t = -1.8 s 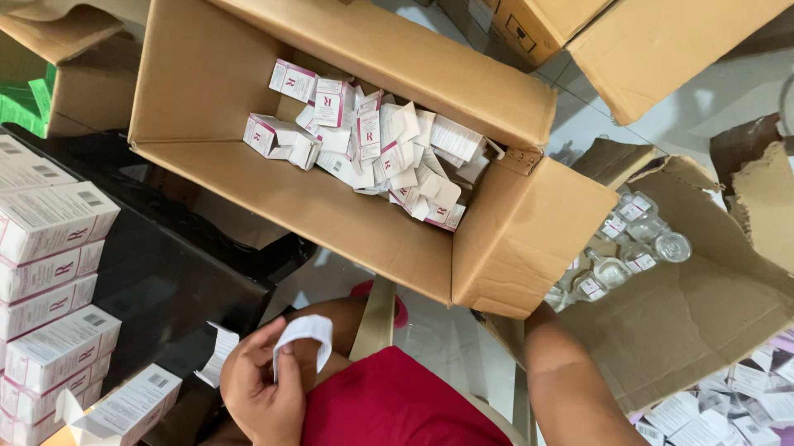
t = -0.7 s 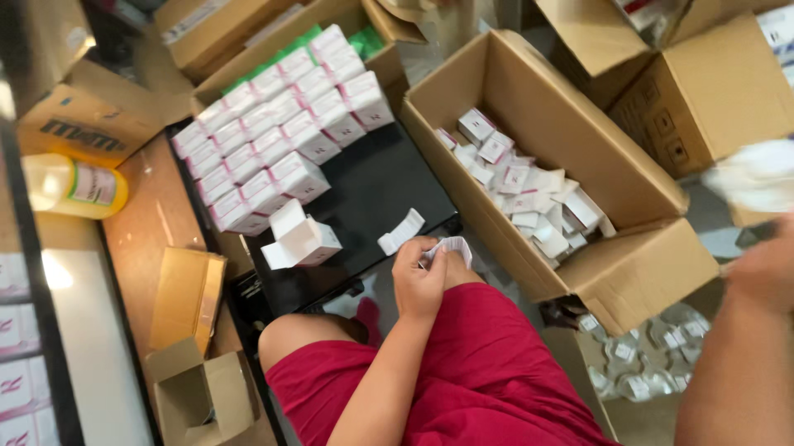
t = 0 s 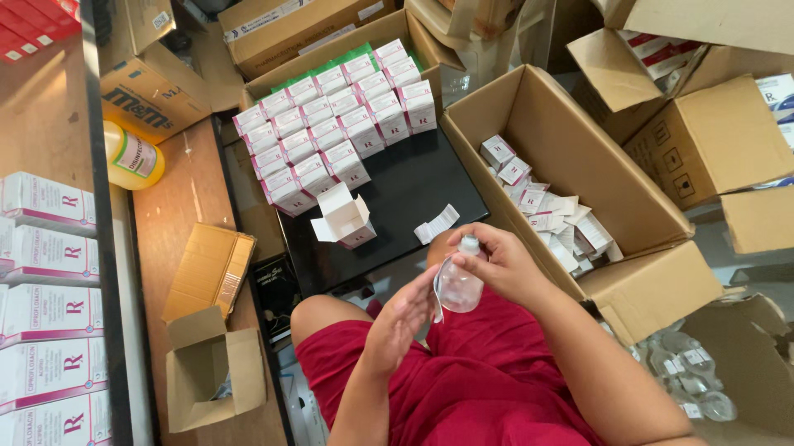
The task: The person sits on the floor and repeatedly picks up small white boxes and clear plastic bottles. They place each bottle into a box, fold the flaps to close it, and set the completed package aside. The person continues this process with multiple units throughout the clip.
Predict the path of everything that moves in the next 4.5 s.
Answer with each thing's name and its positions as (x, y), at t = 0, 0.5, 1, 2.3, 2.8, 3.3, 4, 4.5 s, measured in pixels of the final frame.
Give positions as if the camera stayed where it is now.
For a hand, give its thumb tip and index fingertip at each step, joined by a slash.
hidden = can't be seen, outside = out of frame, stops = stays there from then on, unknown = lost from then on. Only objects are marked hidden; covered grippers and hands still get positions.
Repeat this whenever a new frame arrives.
white and pink medicine box: (347, 219) (347, 219) (347, 219) (347, 219) (351, 238) (357, 220) stops
clear plastic bottle: (460, 280) (422, 280) (413, 286) (411, 279) (340, 221) (353, 231) (351, 223) (349, 225)
folded white paper leaflet: (438, 294) (415, 291) (413, 301) (401, 286) hidden hidden hidden hidden
left hand: (414, 303)/(435, 270) (437, 300)/(407, 268) (421, 320)/(382, 277) (383, 268)/(392, 260) (366, 253)/(323, 229) (363, 248)/(337, 227) (359, 246)/(342, 219) (362, 236)/(325, 225)
right hand: (455, 259)/(453, 248) (430, 271)/(428, 247) (415, 320)/(412, 257) (404, 311)/(410, 263) (349, 239)/(344, 199) (361, 249)/(349, 215) (356, 249)/(350, 204) (363, 216)/(372, 190)

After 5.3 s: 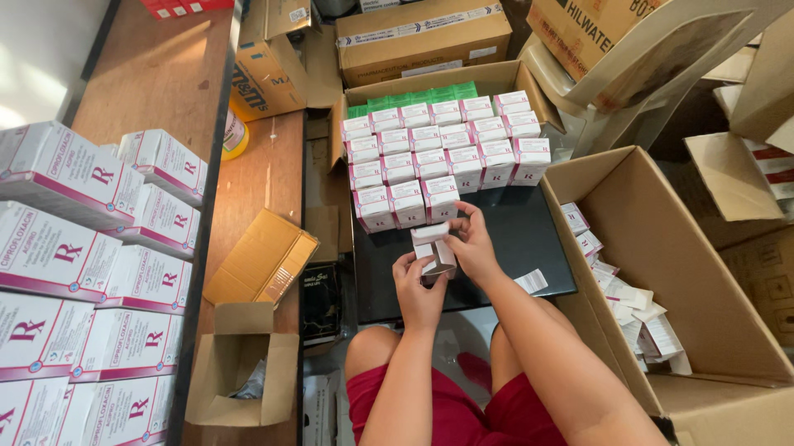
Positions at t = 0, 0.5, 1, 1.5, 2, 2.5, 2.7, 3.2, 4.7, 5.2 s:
white and pink medicine box: (434, 251) (431, 256) (430, 254) (433, 253) (475, 228) (469, 189) stops
white and pink medicine box: hidden hidden hidden hidden hidden hidden hidden hidden (659, 302) (615, 276)
left hand: (446, 272)/(429, 257) (443, 270)/(421, 249) (441, 270)/(421, 250) (433, 274)/(422, 251) (440, 275)/(436, 253) (447, 271)/(444, 257) (452, 275)/(449, 251) (456, 283)/(447, 258) (447, 291)/(413, 251) (481, 295)/(459, 271)
right hand: (444, 238)/(452, 210) (443, 267)/(438, 255) (444, 262)/(446, 257) (443, 275)/(447, 260) (487, 239)/(483, 220) (474, 214)/(481, 196) (483, 277)/(500, 258) (521, 271)/(526, 255) (685, 315)/(685, 319) (662, 287)/(665, 279)

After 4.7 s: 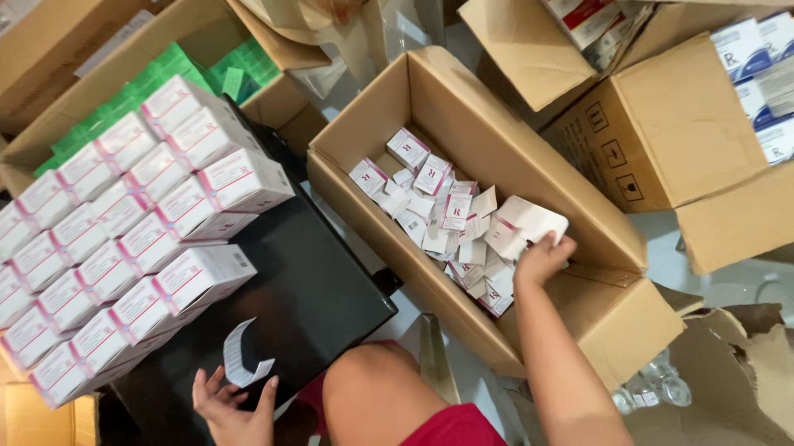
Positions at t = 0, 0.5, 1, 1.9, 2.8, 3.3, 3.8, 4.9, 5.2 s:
folded white paper leaflet: (238, 356) (238, 356) (238, 356) (238, 356) (238, 356) (238, 356) (238, 356) (270, 436) outside
white and pink medicine box: (525, 228) (411, 319) outside outside outside (281, 441) (290, 400) (192, 363) (192, 363)
left hand: (274, 382)/(196, 375) outside/(232, 413) outside outside outside (232, 431)/(264, 402) outside/(250, 414) outside (377, 443)/(379, 422)
right hand: (552, 233)/(554, 236) (463, 330)/(464, 316) outside (297, 441)/(299, 436) outside outside (291, 430)/(281, 396) outside (513, 445)/(508, 437)

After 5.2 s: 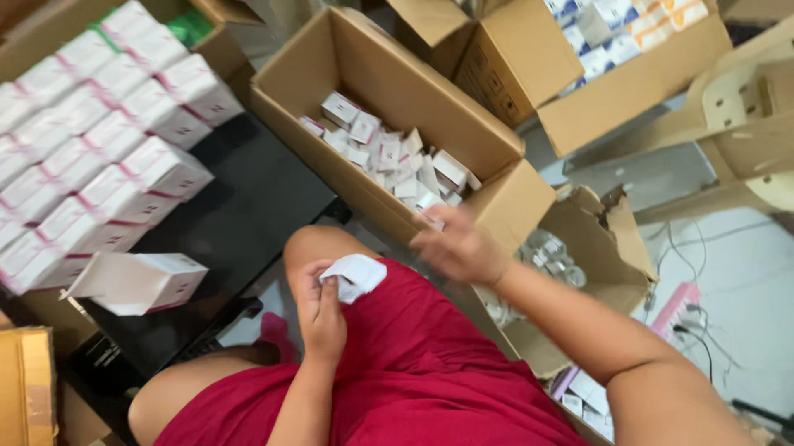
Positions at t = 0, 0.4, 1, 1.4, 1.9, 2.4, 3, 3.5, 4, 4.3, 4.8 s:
folded white paper leaflet: (355, 275) (423, 252) (414, 254) (403, 258) (417, 246) (419, 254) (386, 262) (329, 352) (286, 395) (250, 387) (245, 374)
clear plastic bottle: hidden hidden hidden hidden hidden hidden (519, 308) (342, 352) (294, 400) (255, 381) (245, 366)
left hand: (333, 277)/(333, 264) (419, 251)/(424, 255) (405, 257)/(408, 260) (394, 262)/(396, 264) (408, 253)/(409, 257) (413, 250)/(420, 251) (396, 292)/(371, 260) (335, 379)/(328, 320) (334, 404)/(283, 352) (290, 381)/(236, 359) (286, 377)/(208, 381)
right hand: (432, 252)/(426, 238) (569, 229)/(579, 221) (470, 252)/(480, 244) (462, 230)/(476, 221) (457, 230)/(475, 220) (486, 326)/(494, 307) (538, 324)/(521, 288) (356, 382)/(321, 348) (306, 444)/(253, 391) (283, 404)/(257, 353) (250, 403)/(236, 343)

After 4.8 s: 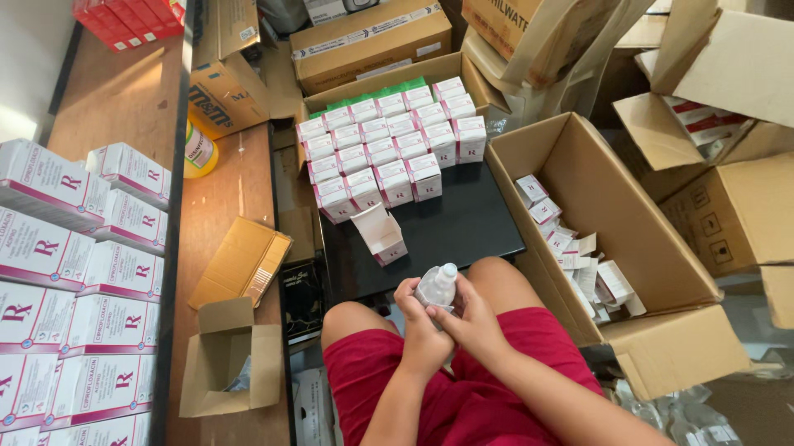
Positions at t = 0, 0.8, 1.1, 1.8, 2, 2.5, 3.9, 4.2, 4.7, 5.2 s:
white and pink medicine box: (381, 235) (391, 236) (393, 235) (401, 234) (404, 233) (399, 235) (400, 236) (417, 236) (455, 175) (456, 168)
clear plastic bottle: (438, 287) (379, 232) (389, 234) (397, 235) (396, 238) hidden hidden hidden hidden hidden
left hand: (453, 315)/(416, 281) (399, 257)/(365, 235) (400, 260)/(365, 234) (400, 258)/(368, 231) (399, 259)/(368, 230) (403, 262)/(387, 235) (395, 259)/(388, 245) (399, 267)/(393, 245) (407, 263)/(404, 250) (418, 264)/(416, 254)
right hand: (431, 310)/(438, 272) (379, 252)/(383, 211) (394, 252)/(395, 215) (398, 255)/(397, 218) (397, 257)/(404, 221) (409, 234)/(411, 220) (400, 255)/(397, 240) (428, 246)/(421, 228) (465, 179)/(460, 171) (588, 212)/(592, 204)

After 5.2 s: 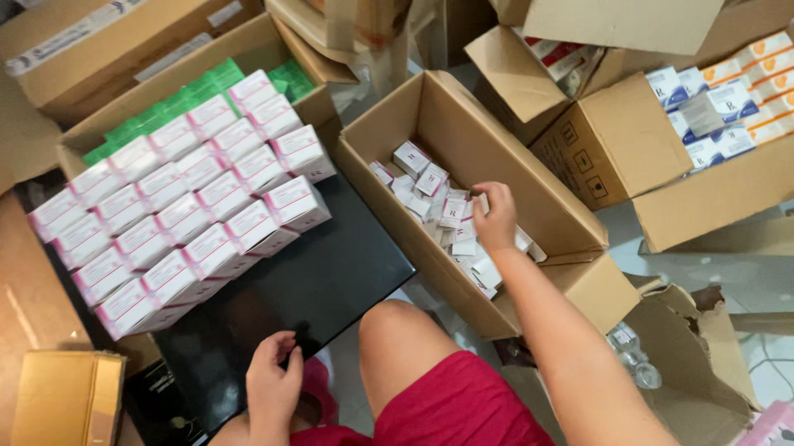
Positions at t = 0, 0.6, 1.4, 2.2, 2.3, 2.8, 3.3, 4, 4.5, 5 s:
white and pink medicine box: hidden hidden (341, 330) (258, 413) (243, 415) (261, 399) (249, 402) (275, 386) (285, 392) (257, 351)
left hand: (296, 347)/(289, 335) (293, 357)/(292, 348) (254, 399)/(264, 349) (242, 417)/(262, 372) (228, 411)/(249, 372) (268, 402)/(280, 367) (237, 405)/(255, 369) (290, 403)/(287, 364) (326, 411)/(305, 385) (283, 358)/(235, 365)
right hand: (471, 204)/(474, 194) (475, 267)/(484, 254) (410, 334)/(387, 314) (319, 441)/(310, 421) outside/(307, 433) outside/(316, 427) (322, 428)/(322, 379) (329, 409)/(332, 366) (342, 392)/(337, 355) (334, 405)/(321, 370)

